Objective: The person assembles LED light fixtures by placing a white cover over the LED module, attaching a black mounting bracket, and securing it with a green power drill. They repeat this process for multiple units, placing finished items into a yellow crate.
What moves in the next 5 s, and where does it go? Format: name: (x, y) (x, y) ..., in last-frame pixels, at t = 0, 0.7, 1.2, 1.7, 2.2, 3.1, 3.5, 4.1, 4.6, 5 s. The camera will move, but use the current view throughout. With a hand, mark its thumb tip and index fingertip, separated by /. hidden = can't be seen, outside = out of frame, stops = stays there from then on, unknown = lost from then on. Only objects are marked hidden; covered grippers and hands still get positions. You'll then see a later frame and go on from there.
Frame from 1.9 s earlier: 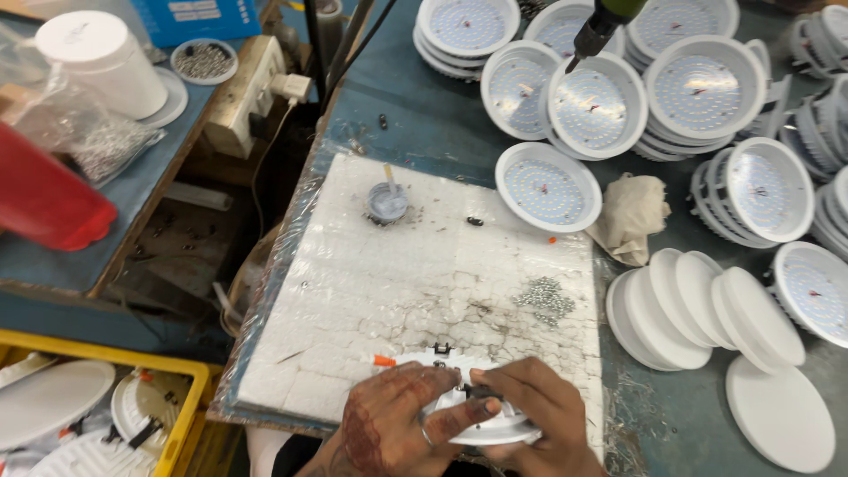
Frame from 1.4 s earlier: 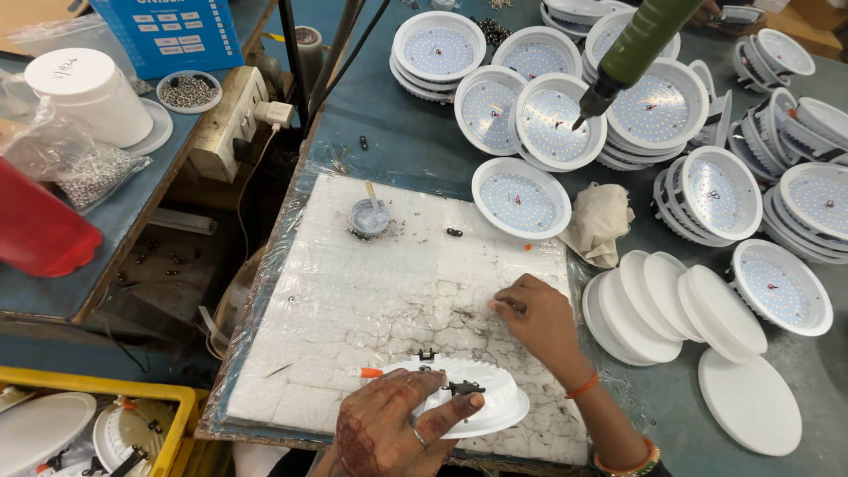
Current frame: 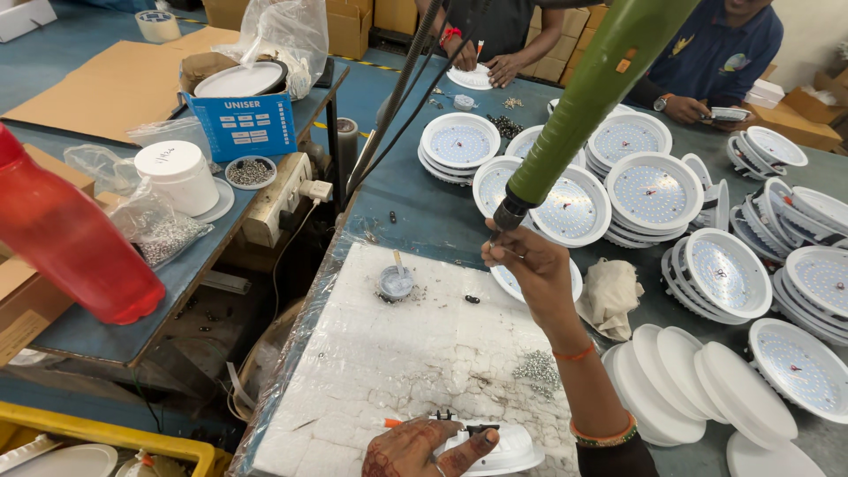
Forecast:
white covered light fixture with black clips: (488, 448) outside outside (492, 468) (479, 460) (465, 451) (462, 446) (460, 449) (466, 447) (470, 446)
green power drill: (599, 82) (591, 94) (603, 70) (607, 79) (689, 119) (691, 402) (671, 390) (665, 393) (663, 399) (686, 418)
left hand: (485, 452)/(474, 438) outside/(502, 471) outside/(503, 461) outside/(504, 438) outside/(488, 428) outside/(488, 426) outside/(488, 422) outside/(482, 424) (492, 474)/(495, 428) (494, 476)/(500, 421)
right hand: (494, 252)/(491, 225) (489, 279)/(484, 251) (495, 264)/(498, 236) (592, 175)/(563, 139) (815, 125)/(672, 135) (760, 415)/(646, 384) (745, 394)/(642, 368) (723, 397)/(636, 369) (725, 416)/(620, 379) (725, 461)/(626, 406)

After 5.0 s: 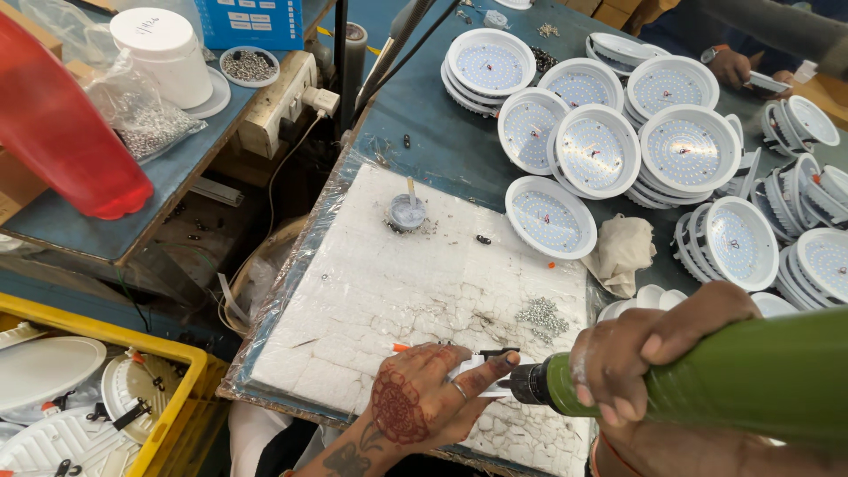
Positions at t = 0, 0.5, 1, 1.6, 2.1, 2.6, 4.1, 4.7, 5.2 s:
white covered light fixture with black clips: (477, 375) (474, 356) (445, 387) (442, 385) outside outside outside outside outside
green power drill: (729, 375) (743, 367) outside outside stops
left hand: (494, 402)/(511, 356) (503, 387)/(515, 328) (455, 371)/(414, 326) (439, 410)/(397, 325) outside/(485, 460) outside outside outside/(525, 459) outside/(515, 439)
right hand: (761, 417)/(662, 358) outside/(634, 343) (794, 400)/(773, 298) (490, 412)/(501, 359) outside outside outside outside/(533, 458) outside/(555, 457)

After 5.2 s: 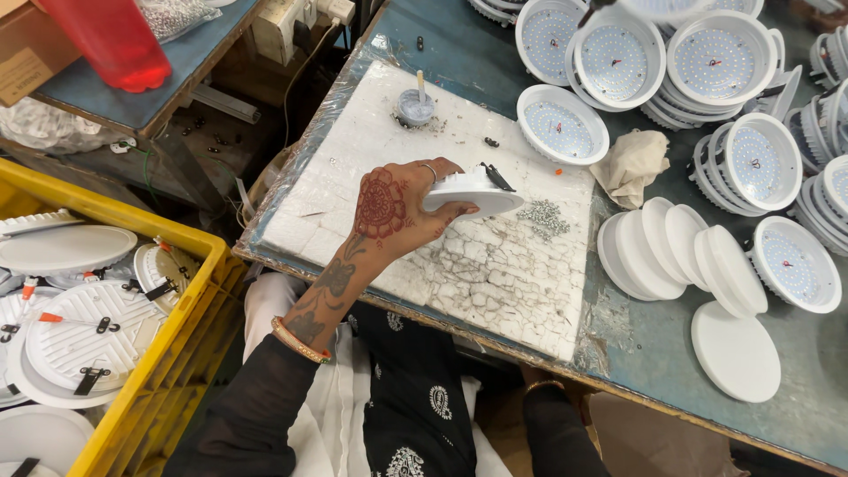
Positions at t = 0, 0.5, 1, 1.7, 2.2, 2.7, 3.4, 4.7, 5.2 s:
white covered light fixture with black clips: (472, 195) (471, 173) (464, 131) (450, 127) (426, 117) (427, 102) (439, 120) (453, 137) (456, 131)
green power drill: (658, 6) (658, 6) (658, 6) (658, 6) (658, 6) (658, 6) (658, 6) (658, 6) outside
left hand: (486, 208)/(464, 170) (478, 186)/(466, 160) (460, 142)/(461, 114) (455, 146)/(450, 81) (431, 144)/(462, 74) (424, 140)/(443, 67) (436, 149)/(440, 88) (453, 161)/(457, 109) (460, 157)/(465, 104)
right hand: (490, 294)/(516, 263) (505, 294)/(527, 266) (516, 240)/(534, 211) (457, 137)/(461, 110) (466, 97)/(459, 124) (451, 73)/(447, 106) (534, 168)/(532, 161) outside (563, 4)/(560, 0)

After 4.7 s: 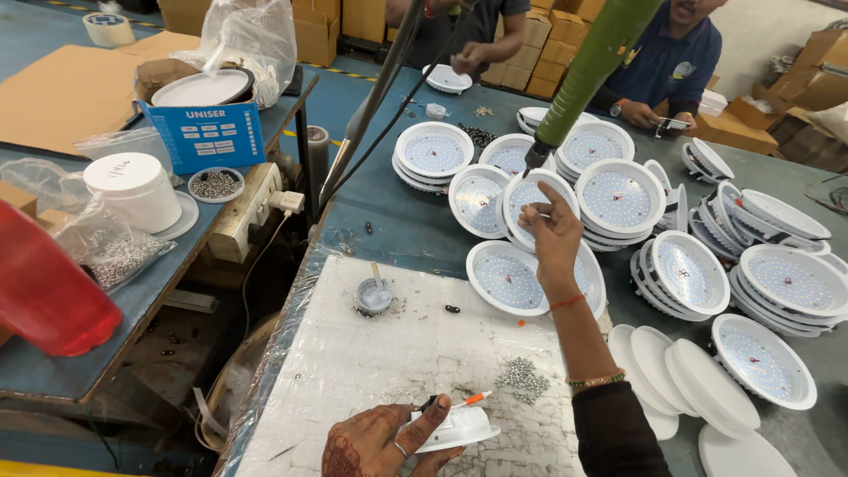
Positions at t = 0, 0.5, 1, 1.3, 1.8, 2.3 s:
white covered light fixture with black clips: (448, 428) (452, 434) (449, 447) (447, 447) (442, 445) (432, 442)
green power drill: (600, 56) (624, 100) (635, 135) (638, 117) (587, 92) (683, 211)
left hand: (454, 455)/(446, 398) (463, 461)/(456, 403) (462, 476)/(452, 408) outside/(449, 415) (456, 476)/(446, 408) (446, 468)/(435, 405)
right hand: (524, 204)/(534, 178) (523, 269)/(519, 262) (514, 343)/(503, 319) (517, 321)/(515, 295) (615, 121)/(541, 118) (802, 277)/(612, 281)

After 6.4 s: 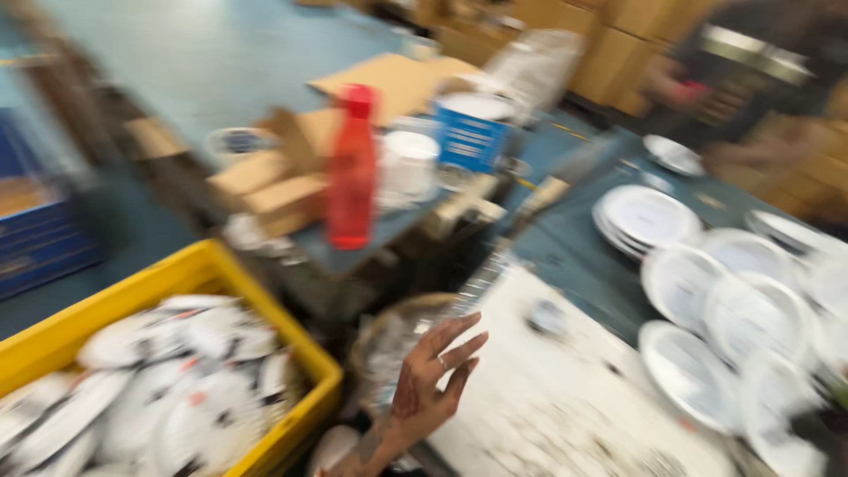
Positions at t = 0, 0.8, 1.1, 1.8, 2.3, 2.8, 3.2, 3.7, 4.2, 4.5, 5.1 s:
round white fixture with exposed LEDs: (689, 376) (696, 386) (576, 441) (543, 463) (549, 468) (547, 465) (553, 470) (551, 467) (542, 453) (537, 452) (535, 466)
off-white cloth rag: hidden outside outside outside outside outside outside outside (591, 424) outside (568, 432)
left hand: (471, 358)/(484, 328) (543, 399)/(541, 391) (515, 383)/(509, 355) (524, 415)/(513, 374) (520, 393)/(512, 366) (521, 400)/(525, 386) (527, 402)/(530, 390) (527, 406)/(531, 387) (512, 396)/(524, 376) (508, 394)/(516, 376) (499, 407)/(514, 385)

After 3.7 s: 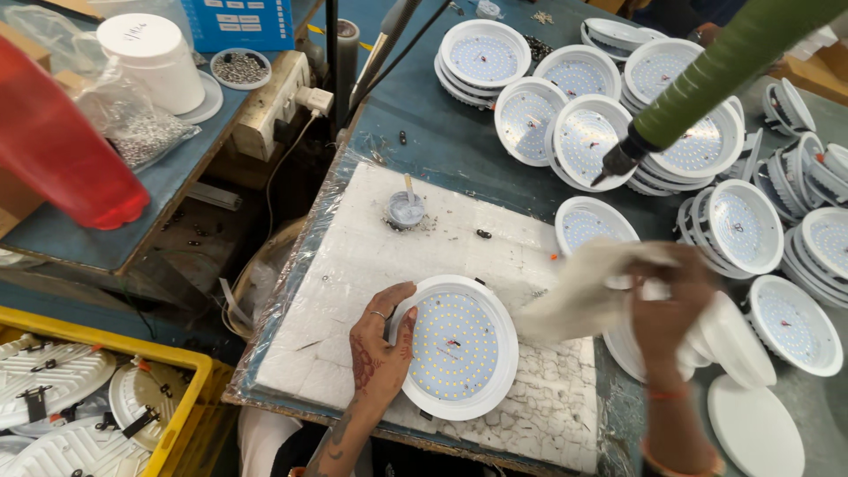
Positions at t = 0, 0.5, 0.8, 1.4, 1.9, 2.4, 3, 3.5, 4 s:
round white fixture with exposed LEDs: (452, 347) (441, 339) (436, 341) (437, 355) (430, 339) (432, 337) (438, 341) (436, 341) (444, 352)
off-white cloth rag: (590, 285) (479, 288) (507, 329) (458, 310) (487, 374) (510, 337) (529, 360) (491, 356) (534, 396)
left hand: (411, 309)/(411, 288) (395, 305)/(401, 280) (391, 305)/(394, 283) (386, 322)/(393, 294) (384, 305)/(385, 280) (377, 294)/(382, 276) (390, 307)/(396, 285) (385, 314)/(400, 287) (394, 326)/(402, 303)
right hand: (638, 272)/(646, 269) (482, 294)/(473, 284) (508, 323)/(497, 315) (473, 322)/(449, 297) (488, 363)/(481, 346) (484, 340)/(507, 312) (535, 385)/(516, 347) (501, 371)/(484, 339) (559, 411)/(542, 373)

